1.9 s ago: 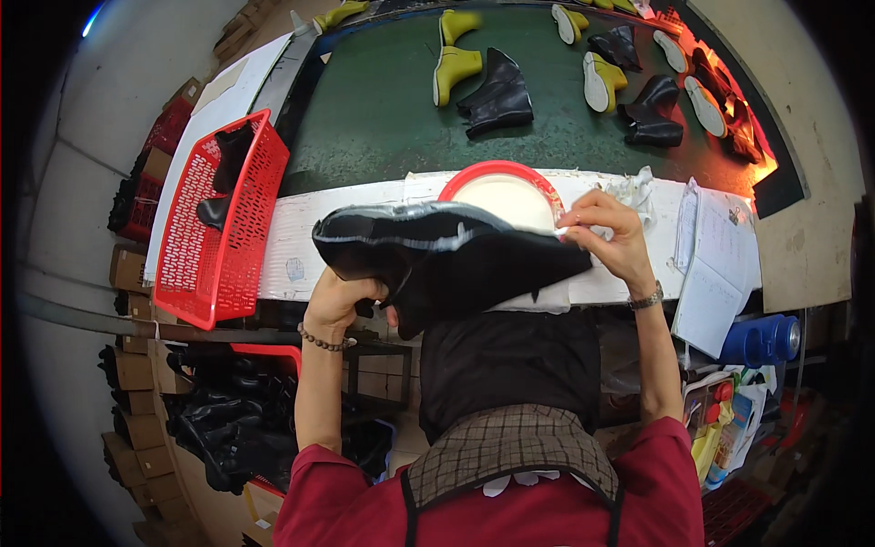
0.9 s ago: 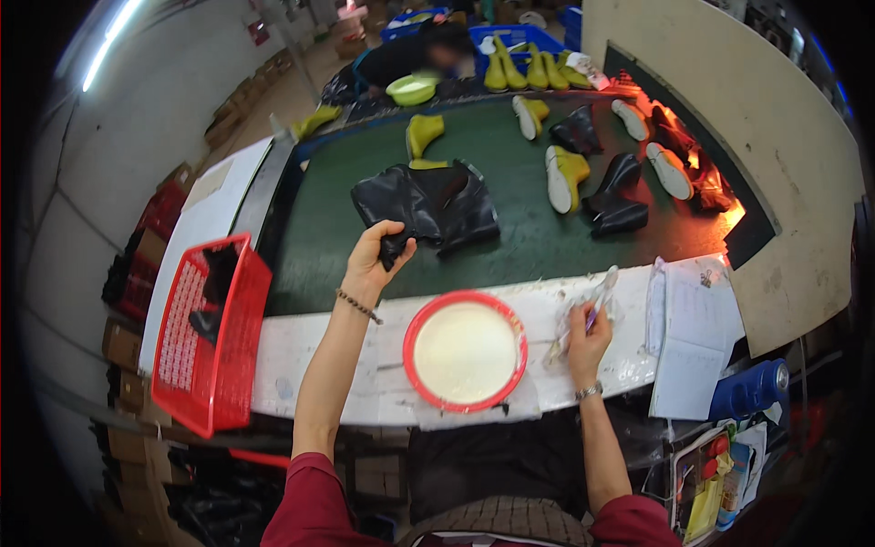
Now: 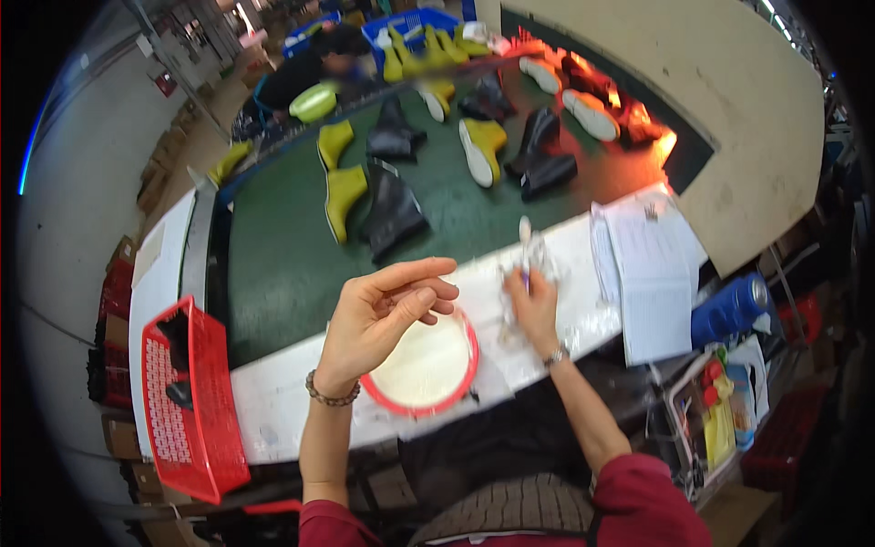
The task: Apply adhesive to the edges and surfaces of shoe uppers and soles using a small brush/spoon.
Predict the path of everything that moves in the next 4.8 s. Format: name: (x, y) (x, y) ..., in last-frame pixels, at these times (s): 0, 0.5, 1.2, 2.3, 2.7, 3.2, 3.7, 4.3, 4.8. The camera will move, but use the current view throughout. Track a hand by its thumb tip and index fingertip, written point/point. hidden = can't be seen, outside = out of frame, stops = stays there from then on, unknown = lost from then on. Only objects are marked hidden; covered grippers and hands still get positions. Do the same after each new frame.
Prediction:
purple and white toothbrush: (526, 256) (511, 291) (520, 295) (488, 299) (500, 294) (476, 305) (488, 292) (500, 284) (516, 285)
left hand: (435, 293)/(451, 267) (472, 334)/(469, 321) (476, 356)/(464, 355) (488, 334)/(487, 323) (495, 335)/(496, 326) (469, 342)/(467, 336) (391, 318)/(393, 325) (293, 398)/(295, 399) (303, 396)/(301, 399)
right hand: (511, 276)/(510, 282) (479, 323)/(485, 323) (477, 342)/(509, 327) (490, 342)/(485, 354) (496, 340)/(494, 352) (478, 344)/(479, 355) (484, 327)/(476, 329) (506, 294)/(498, 288) (522, 286)/(519, 291)

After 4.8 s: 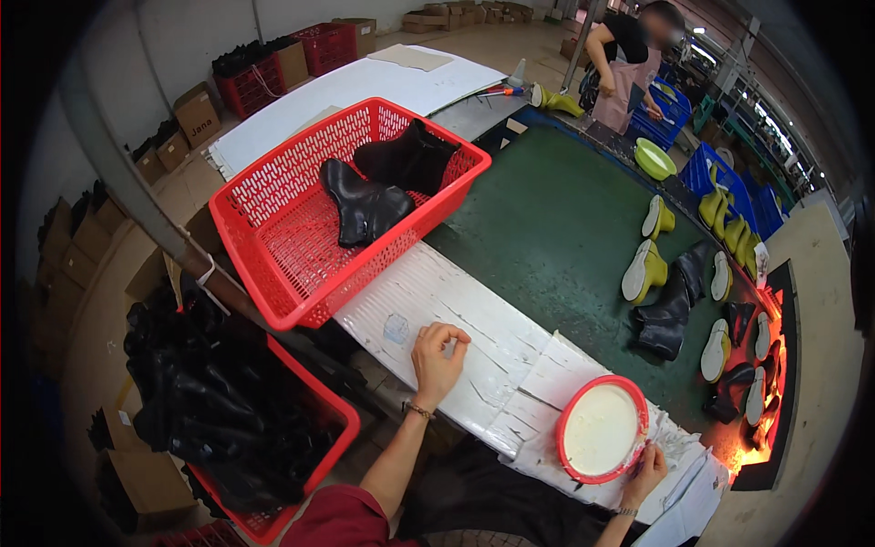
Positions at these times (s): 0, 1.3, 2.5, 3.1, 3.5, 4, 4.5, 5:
purple and white toothbrush: (647, 440) (652, 448) (639, 444) (646, 450) (642, 463) (668, 460) (690, 448) (702, 444)
left hand: (463, 340)/(462, 341) (445, 333)/(446, 335) (432, 325)/(432, 325) (438, 327)/(437, 329) (435, 325)/(434, 326) (514, 323)/(522, 314) (697, 466)/(691, 459) (698, 476)/(694, 474)
right hand: (650, 445)/(643, 445) (661, 450)/(643, 452) (647, 446)/(637, 449) (656, 450)/(641, 453) (661, 457)/(644, 456) (681, 457)/(669, 452) (703, 457)/(691, 452) (700, 465)/(694, 446)

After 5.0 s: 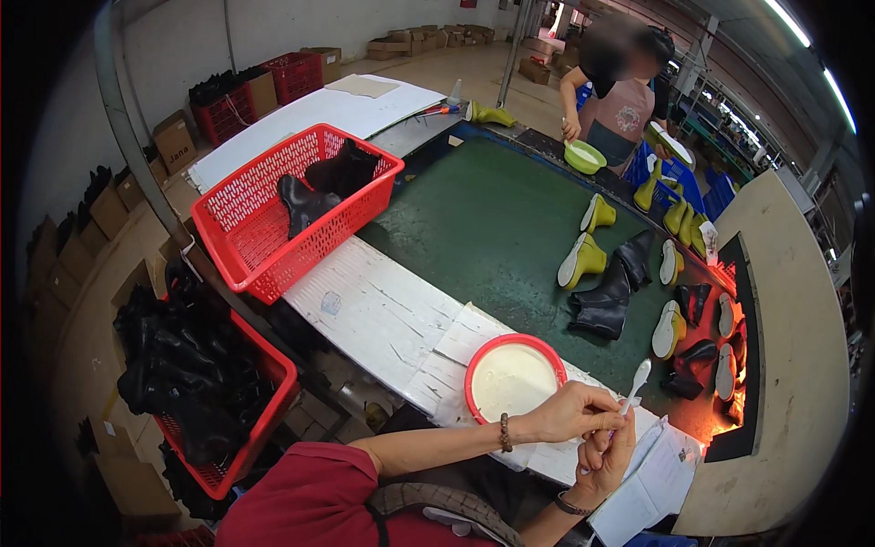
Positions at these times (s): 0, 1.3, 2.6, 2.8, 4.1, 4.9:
purple and white toothbrush: (629, 398) (633, 404) (615, 395) (619, 395) (616, 397) (623, 377)
black boot upper: (305, 204) (305, 204) (305, 204) (305, 204) (293, 187) (476, 295)
left hand: (622, 426)/(621, 427) (432, 296)/(425, 286) outside outside/(613, 531) (269, 178)/(267, 179) (416, 300)/(422, 281)
right hand: (630, 419)/(621, 401) (633, 416)/(615, 417) (598, 398)/(600, 396) (603, 400)/(602, 396) (603, 408)/(602, 399) (620, 390)/(608, 388)

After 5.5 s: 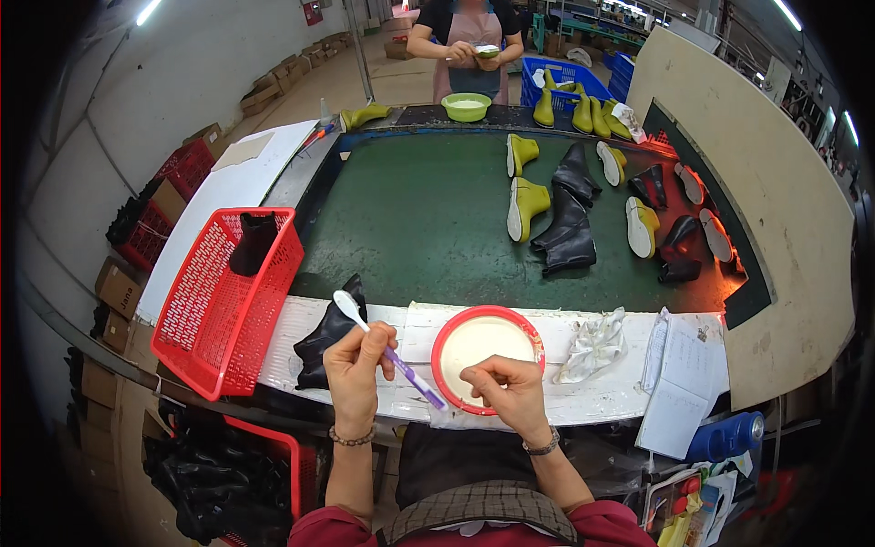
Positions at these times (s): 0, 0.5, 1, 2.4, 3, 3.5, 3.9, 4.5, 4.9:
purple and white toothbrush: (387, 350) (423, 347) (345, 344) (394, 383) (432, 359) (421, 359) (419, 371) (414, 372) (404, 380)
left hand: (374, 328)/(391, 332) (444, 373)/(450, 357) (334, 346)/(356, 341) (410, 380)/(439, 370) (427, 369)/(438, 343) (438, 375)/(437, 377) (435, 382)/(438, 385) (423, 392)/(426, 389) (416, 397)/(417, 395)
right hand: (466, 372)/(462, 370) (451, 387)/(439, 399) (430, 403)/(418, 396) (521, 365)/(535, 360) (443, 393)/(442, 358) (432, 399)/(429, 369) (439, 395)/(423, 377) (435, 391)/(422, 371) (430, 399)/(413, 383)

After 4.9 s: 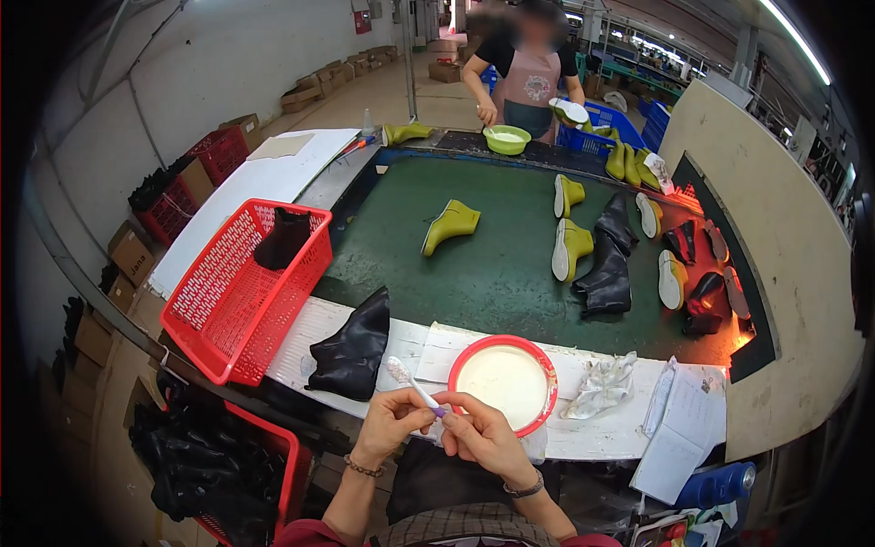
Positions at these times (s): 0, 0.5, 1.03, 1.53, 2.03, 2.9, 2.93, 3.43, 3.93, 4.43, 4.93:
purple and white toothbrush: (424, 395) (485, 364) (599, 376) (596, 378) (595, 378) (596, 371) (596, 371) (560, 388) (548, 392) (555, 393) (556, 394)
black boot upper: (353, 350) (353, 350) (353, 350) (353, 350) (353, 350) (353, 350) (353, 350) (353, 339) (364, 368) (386, 390) (407, 398)
left hand: (431, 413)/(433, 412) (400, 388)/(403, 392) (421, 376)/(416, 389) (417, 375)/(412, 389) (417, 375)/(412, 390) (419, 376)/(416, 387) (419, 377)/(418, 387) (367, 340)/(349, 295) (361, 358)/(359, 333) (386, 390)/(385, 365) (407, 390)/(405, 361)
right hand: (448, 417)/(432, 399) (499, 393)/(481, 385) (595, 384)/(588, 381) (590, 386)/(585, 383) (589, 387)/(585, 383) (591, 383)/(587, 378) (591, 382)/(587, 378) (569, 400)/(572, 396) (555, 403)/(557, 393) (563, 404)/(566, 398) (569, 405)/(571, 404)

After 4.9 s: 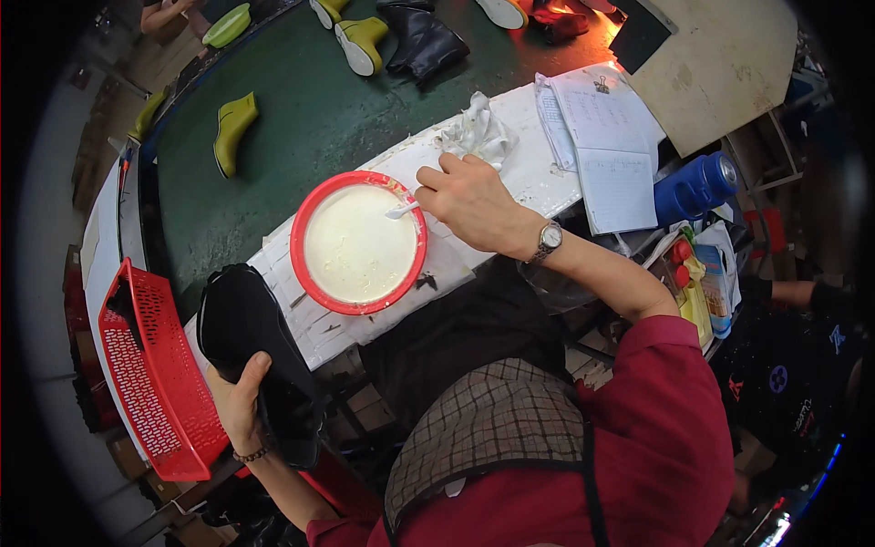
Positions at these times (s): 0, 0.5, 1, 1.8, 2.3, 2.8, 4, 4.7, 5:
purple and white toothbrush: (413, 205) (398, 199) (362, 244) (424, 204) (431, 201) (347, 215) (414, 207) (357, 230) (401, 221)
black boot upper: (264, 358) (336, 348) (293, 341) (278, 324) (265, 331) (294, 287) (222, 315) (310, 329) (304, 335)
left hand: (262, 349)/(242, 321) (330, 340)/(326, 320) (269, 319)/(267, 302) (325, 374)/(249, 333) (294, 382)/(244, 348) (336, 358)/(267, 338) (251, 377)/(230, 352) (288, 412)/(253, 360) (283, 408)/(246, 365)
right hand: (439, 205)/(439, 203) (417, 201)/(411, 189) (379, 240)/(369, 227) (436, 204)/(439, 195) (445, 202)/(444, 193) (361, 214)/(357, 201) (431, 209)/(432, 195) (369, 229)/(358, 219) (410, 225)/(400, 213)

